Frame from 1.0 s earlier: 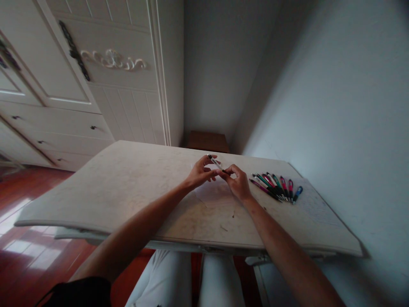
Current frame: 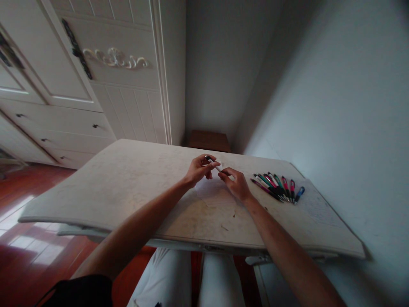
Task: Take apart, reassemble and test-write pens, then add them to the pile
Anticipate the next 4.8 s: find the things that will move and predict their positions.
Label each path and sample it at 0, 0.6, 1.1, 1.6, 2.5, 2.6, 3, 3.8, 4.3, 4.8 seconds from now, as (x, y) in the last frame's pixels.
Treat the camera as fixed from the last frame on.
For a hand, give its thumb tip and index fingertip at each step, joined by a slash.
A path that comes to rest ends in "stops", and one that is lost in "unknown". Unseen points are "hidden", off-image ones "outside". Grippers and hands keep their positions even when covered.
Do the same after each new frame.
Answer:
clear pen barrel: (212, 162) (211, 161) (202, 162) (199, 161) (208, 171) (206, 170) (201, 165) (199, 163) (200, 164) (202, 167)
black pen grip section: (224, 173) (225, 173) (223, 175) (226, 171) (227, 171) (228, 171) (232, 170) (235, 170) (234, 172) (234, 176)
left hand: (219, 163)/(215, 161) (217, 161)/(213, 156) (203, 149)/(198, 158) (207, 155)/(203, 157) (214, 172)/(213, 173) (212, 171)/(212, 171) (206, 166)/(207, 165) (205, 164)/(206, 165) (205, 165)/(206, 166) (210, 169)/(211, 169)
right hand: (219, 174)/(219, 177) (220, 174)/(220, 179) (219, 176)/(219, 179) (220, 173)/(221, 172) (223, 172)/(223, 171) (223, 172)/(223, 171) (231, 170)/(229, 170) (235, 172)/(232, 169) (237, 172)/(235, 169) (223, 175)/(221, 173)

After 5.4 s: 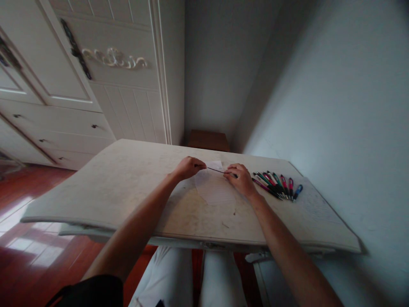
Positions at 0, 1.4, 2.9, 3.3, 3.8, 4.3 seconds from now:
left hand: (205, 167)/(207, 168) (192, 160)/(196, 153) (197, 166)/(203, 166) (198, 165)/(203, 165) (196, 165)/(204, 159) (200, 169)/(204, 168)
right hand: (225, 174)/(223, 174) (231, 169)/(229, 172) (238, 163)/(235, 168) stops

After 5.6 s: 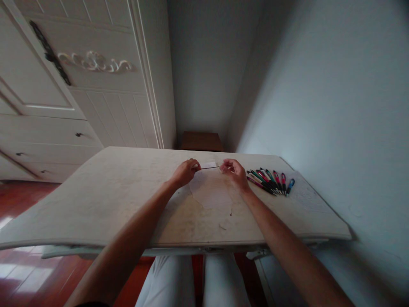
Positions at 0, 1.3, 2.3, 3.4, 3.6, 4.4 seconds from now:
thin pen ink refill: (212, 168) (236, 158) (227, 164) (217, 170) (215, 173) (217, 170)
left hand: (196, 169)/(199, 170) (210, 170)/(212, 171) (200, 180)/(205, 172) (200, 180)/(205, 172) (201, 183)/(207, 174) (192, 176)/(199, 166)
right hand: (221, 167)/(223, 163) (240, 157)/(235, 157) (227, 163)/(223, 162) (217, 170)/(214, 172) (214, 173)/(212, 175) (218, 169)/(216, 169)

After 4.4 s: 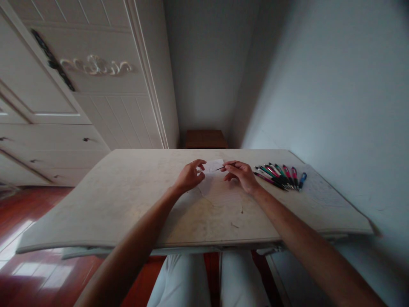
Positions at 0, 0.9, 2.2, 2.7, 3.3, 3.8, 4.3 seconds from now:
thin pen ink refill: (225, 167) (228, 168) (241, 160) (241, 161) (239, 163) (230, 165) (223, 168)
left hand: (200, 175)/(206, 164) (208, 180)/(209, 180) (205, 179)/(208, 179) (210, 181)/(209, 181) (207, 180)/(209, 181) (208, 178)/(211, 177) (213, 175)/(212, 175)
right hand: (226, 166)/(224, 166) (231, 162)/(226, 166) (245, 154)/(242, 156) (243, 155)/(240, 157) (241, 156)/(238, 158) (234, 160)/(233, 160) (232, 162)/(232, 161)

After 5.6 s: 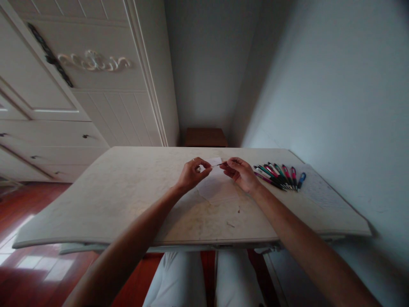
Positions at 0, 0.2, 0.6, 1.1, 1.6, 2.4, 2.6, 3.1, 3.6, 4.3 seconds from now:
clear pen barrel: hidden hidden hidden hidden (203, 169) (206, 172) (206, 172) (206, 172) (208, 172) (210, 174)
thin pen ink refill: (220, 165) (220, 163) (221, 163) (221, 164) (219, 165) (216, 171) stops
left hand: (210, 168)/(209, 168) (211, 168)/(209, 167) (209, 171)/(208, 164) (205, 170)/(209, 166) (208, 172)/(209, 164) (211, 176)/(212, 168) (211, 176)/(213, 168) (211, 175)/(213, 166) (212, 176)/(214, 167) (214, 178)/(216, 169)
right hand: (229, 162)/(230, 162) (229, 162)/(230, 162) (229, 162)/(230, 161) (227, 164)/(229, 162) (226, 165)/(227, 163) (217, 173)/(218, 171) (218, 173)/(219, 170) (218, 172)/(220, 169) (219, 171)/(221, 169) (216, 175)/(218, 172)

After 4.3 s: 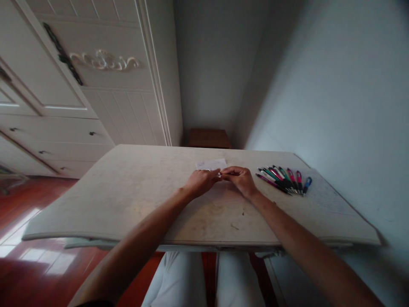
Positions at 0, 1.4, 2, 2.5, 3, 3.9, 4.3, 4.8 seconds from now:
clear pen barrel: (214, 175) (207, 168) (207, 168) (209, 169) (212, 173) (209, 169) (208, 167) (204, 166)
black pen grip section: hidden (240, 166) (229, 166) (226, 169) (228, 171) (240, 167) stops
thin pen ink refill: (221, 174) (216, 164) (218, 167) (217, 169) (221, 172) (217, 165) (216, 164) (212, 161)
left hand: (218, 179)/(220, 170) (212, 168)/(212, 165) (211, 170)/(212, 166) (212, 172)/(214, 167) (214, 175)/(216, 171) (211, 170)/(213, 168) (210, 169)/(212, 166) (207, 167)/(209, 164)
right hand: (221, 176)/(223, 174) (243, 168)/(242, 168) (232, 167)/(231, 167) (229, 170)/(228, 169) (225, 173)/(223, 172) (244, 169)/(241, 167) (248, 166)/(246, 167) (246, 184)/(246, 179)

